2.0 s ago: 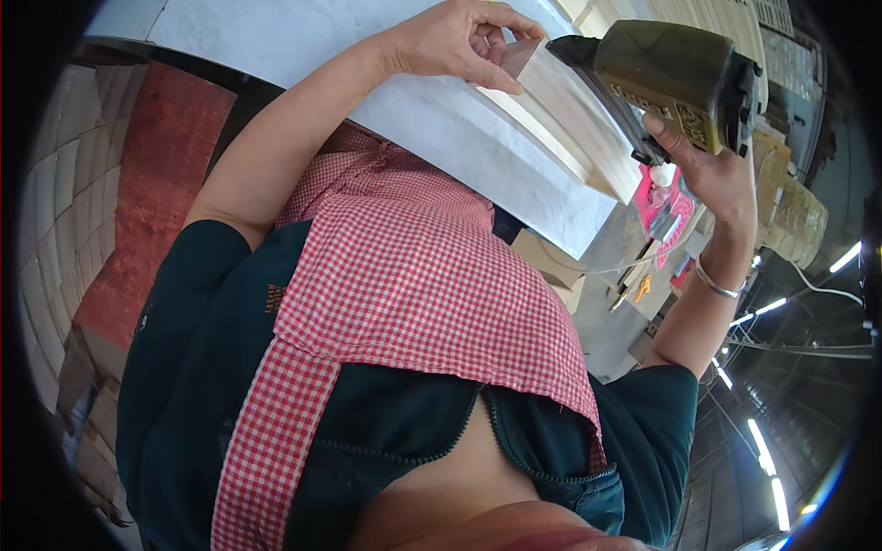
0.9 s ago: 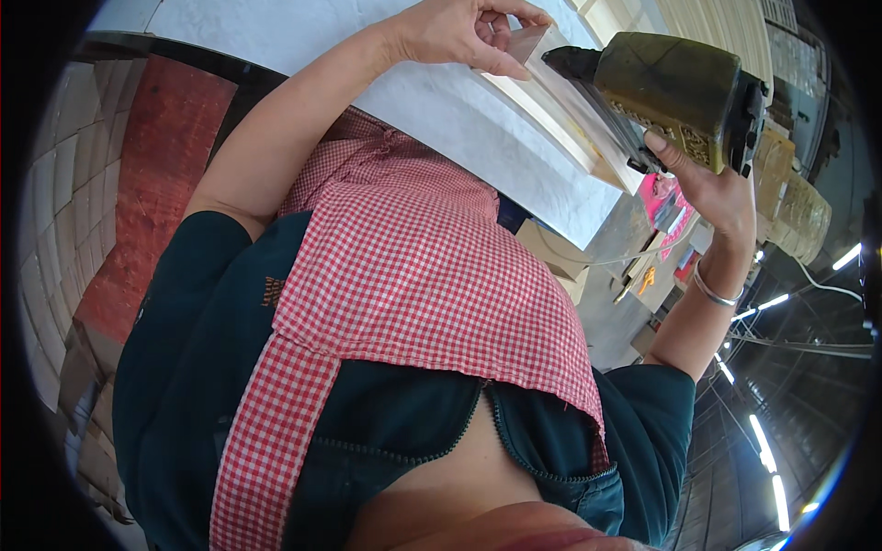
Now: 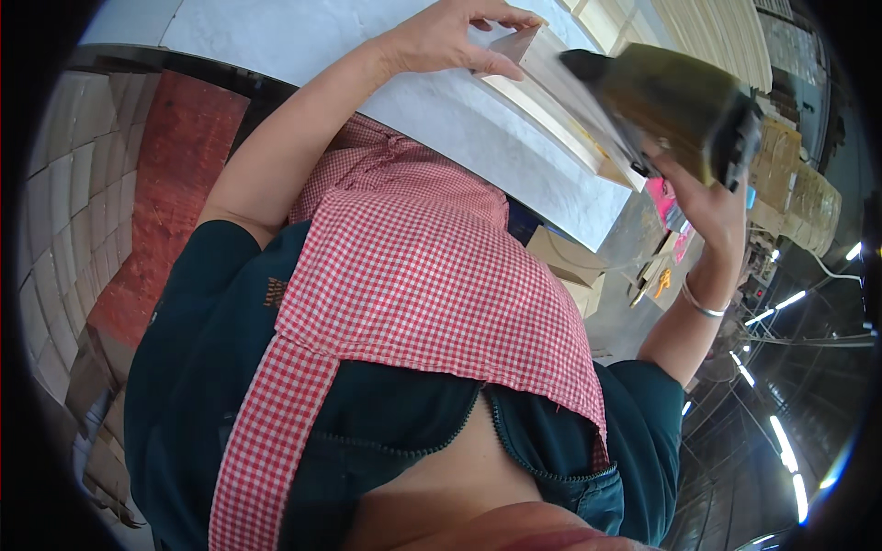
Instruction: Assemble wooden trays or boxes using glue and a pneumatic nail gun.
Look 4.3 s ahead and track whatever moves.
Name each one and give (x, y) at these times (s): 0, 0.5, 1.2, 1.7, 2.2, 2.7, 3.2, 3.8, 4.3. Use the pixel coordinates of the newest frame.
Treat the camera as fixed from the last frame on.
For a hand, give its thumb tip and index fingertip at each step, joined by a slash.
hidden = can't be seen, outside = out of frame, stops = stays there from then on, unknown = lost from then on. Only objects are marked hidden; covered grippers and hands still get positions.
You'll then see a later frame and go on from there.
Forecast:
pneumatic nail gun: (673, 113) (645, 230) (636, 236) stops
rectangular wooden frame: (562, 103) (549, 101) (538, 100) (534, 87) stops
white glue bottle with red nozzle: (677, 159) (677, 159) (677, 159) (677, 159) (686, 157) (582, 140) (560, 125) (583, 77) (610, 118)
left hand: (511, 79)/(535, 33) (516, 32)/(490, 17) (480, 26)/outside outside (423, 44)/(411, 36) (455, 78)/(454, 42) stops
right hand: (643, 154)/(666, 123) (636, 236)/(657, 227) (575, 186)/(620, 142) (628, 157)/(662, 139) (681, 153)/(679, 165) (591, 150)/(621, 132) (546, 132)/(592, 108) (564, 77)/(618, 68) (598, 116)/(642, 113)

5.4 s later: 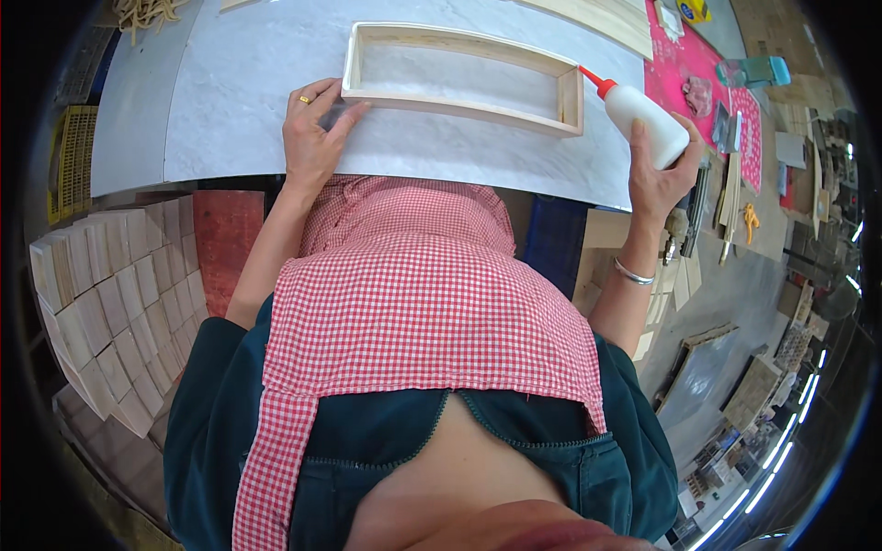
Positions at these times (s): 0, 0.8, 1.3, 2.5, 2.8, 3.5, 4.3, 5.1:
white glue bottle with red nozzle: (641, 121) (624, 177) (444, 116) (628, 192) (643, 186) (687, 64) hidden hidden
left hand: (363, 107)/(349, 81) (364, 104)/(347, 79) (373, 103)/(358, 76) (363, 105)/(345, 80) (360, 105)/(345, 80) (343, 120)/(333, 93) (322, 102)/(311, 79) (323, 100)/(313, 78)
right hand: (635, 123)/(673, 116) (613, 180)/(653, 165) (434, 128)/(484, 83) (624, 193)/(661, 188) (636, 189)/(669, 187) (679, 63)/(692, 79) (634, 307)/(623, 313) (628, 270)/(628, 291)

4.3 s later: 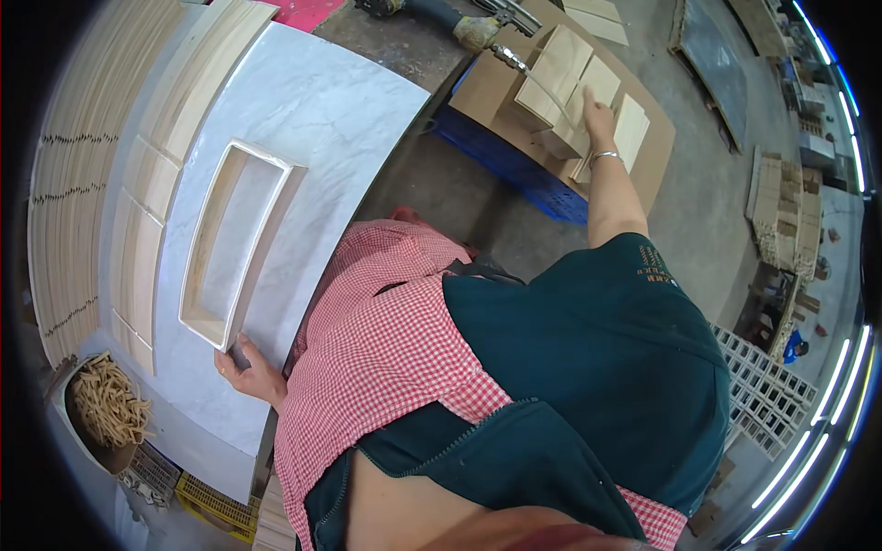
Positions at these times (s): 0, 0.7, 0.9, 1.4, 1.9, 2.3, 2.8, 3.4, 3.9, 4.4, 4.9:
rectangular wooden frame: (240, 241) (240, 241) (240, 241) (240, 241) (240, 241) (240, 241) (240, 241) (240, 241) (260, 261) (263, 262) (262, 251)
thin plywood panel: (555, 73) (555, 73) (555, 73) (555, 67) (564, 74) (611, 78) (193, 196) (216, 265) (219, 266) (222, 256) (227, 244)
right hand: (586, 97)/(588, 109) (540, 85)/(565, 95) (529, 77)/(560, 87) (534, 88)/(573, 97) (539, 86)/(574, 96) (604, 99)/(632, 101) (333, 128)/(237, 84) (269, 166)/(183, 188) (282, 175)/(217, 170) (283, 177)/(217, 167) (310, 151)/(309, 148)

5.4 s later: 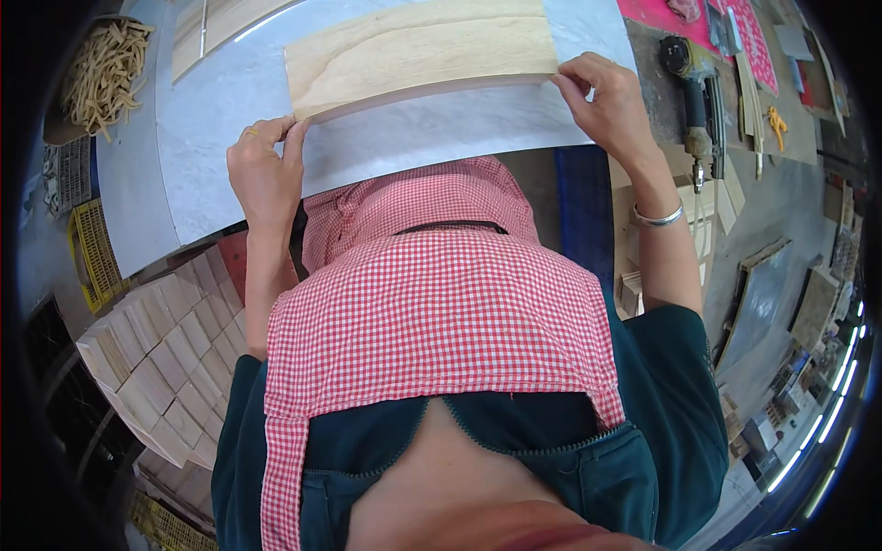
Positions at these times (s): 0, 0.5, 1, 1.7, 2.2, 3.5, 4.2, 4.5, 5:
pneumatic nail gun: (695, 101) (695, 101) (701, 93) (659, 105) (654, 107) (611, 85) (489, 94) (483, 91) (491, 96)
rectangular wooden frame: (425, 90) (430, 92) (424, 87) (434, 91) (437, 91) (476, 77) (445, 56) (434, 59) (404, 77)
thin plywood panel: (420, 50) (424, 52) (416, 53) (420, 62) (424, 63) (477, 45) (450, 32) (443, 30) (404, 57)
left hand: (301, 125)/(290, 121) (299, 129)/(274, 118) (511, 90)/(490, 48) (521, 91)/(509, 51) (522, 96)/(512, 56) (421, 103)/(395, 69) (388, 122)/(375, 86) (391, 120)/(378, 80) (344, 152)/(310, 95)
right hand: (564, 80)/(566, 78) (615, 79)/(628, 61) (688, 94)/(707, 97) (639, 134)/(655, 141) (627, 133)/(643, 158) (583, 119)/(605, 140) (471, 150)/(491, 121) (461, 154)/(480, 124) (470, 155)/(483, 117)

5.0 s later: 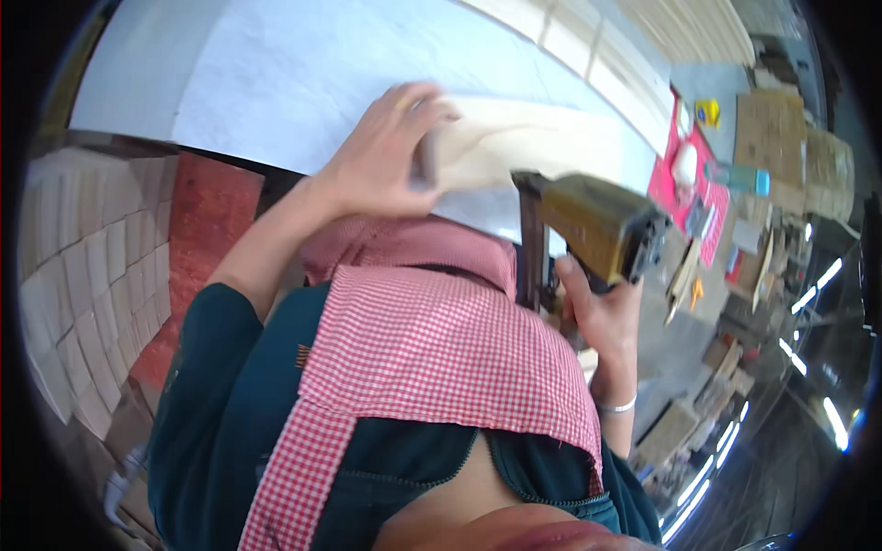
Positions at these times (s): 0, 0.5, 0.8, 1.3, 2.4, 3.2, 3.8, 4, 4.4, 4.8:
pneumatic nail gun: (595, 234) (618, 225) (598, 252) (570, 258) (588, 248) (605, 228) (627, 242) (621, 256) (619, 260) (639, 243)
rectangular wooden frame: (517, 154) (431, 96) (460, 138) (462, 143) (463, 147) (469, 158) (464, 149) (465, 146) (505, 159) (470, 151)
thin plywood panel: (531, 142) (455, 83) (484, 124) (488, 134) (487, 138) (492, 149) (492, 143) (492, 139) (526, 138) (468, 123)
left hand: (429, 176)/(451, 112) (438, 206)/(434, 157) (394, 3)/outside (394, 4)/outside (389, 9)/outside (393, 10)/outside (398, 16)/outside (416, 85)/(418, 12) (491, 180)/(498, 126) (541, 191)/(528, 141)
right hand: (563, 262)/(575, 238) (593, 250)/(603, 233) (576, 280)/(591, 260) (533, 290)/(556, 268) (558, 280)/(583, 246) (580, 257)/(590, 240) (592, 264)/(609, 247) (591, 277)/(608, 260) (591, 280)/(605, 266) (615, 253)/(621, 248)

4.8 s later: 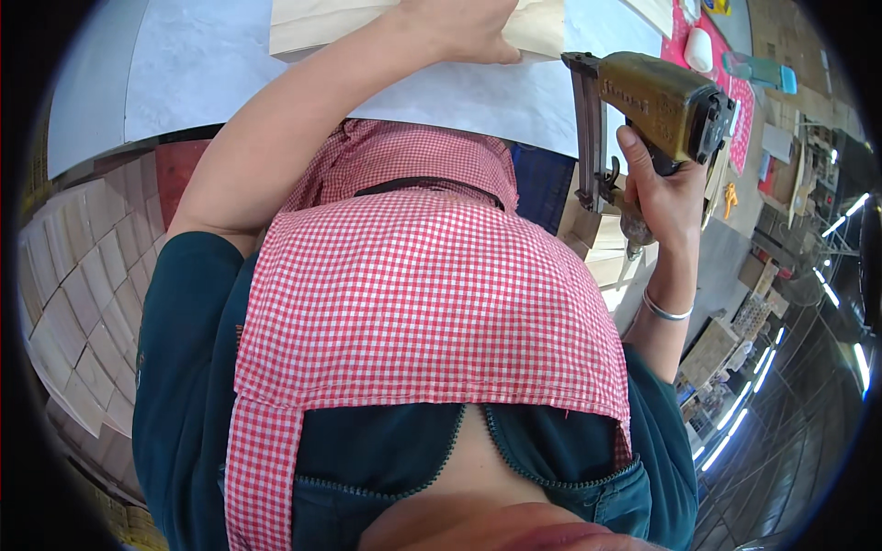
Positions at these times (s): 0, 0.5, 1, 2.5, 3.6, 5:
pneumatic nail gun: (650, 121) (642, 110) (643, 113) (545, 78) (532, 23) (678, 118)
rectangular wooden frame: (413, 44) (410, 44) (493, 50) (434, 22) (424, 4) (206, 53)
thin plywood panel: (407, 17) (403, 17) (499, 21) (460, 3) outside (212, 54)
left hand: (516, 73)/(492, 25) (517, 75)/(488, 21) (441, 72)/(411, 17) (415, 72)/(397, 12) (428, 67)/outside (194, 117)/(188, 120)
right hand: (621, 134)/(630, 130) (616, 128)/(626, 130) (614, 135)/(625, 134) (504, 130)/(525, 102) (499, 79)/(522, 52) (672, 126)/(691, 128)

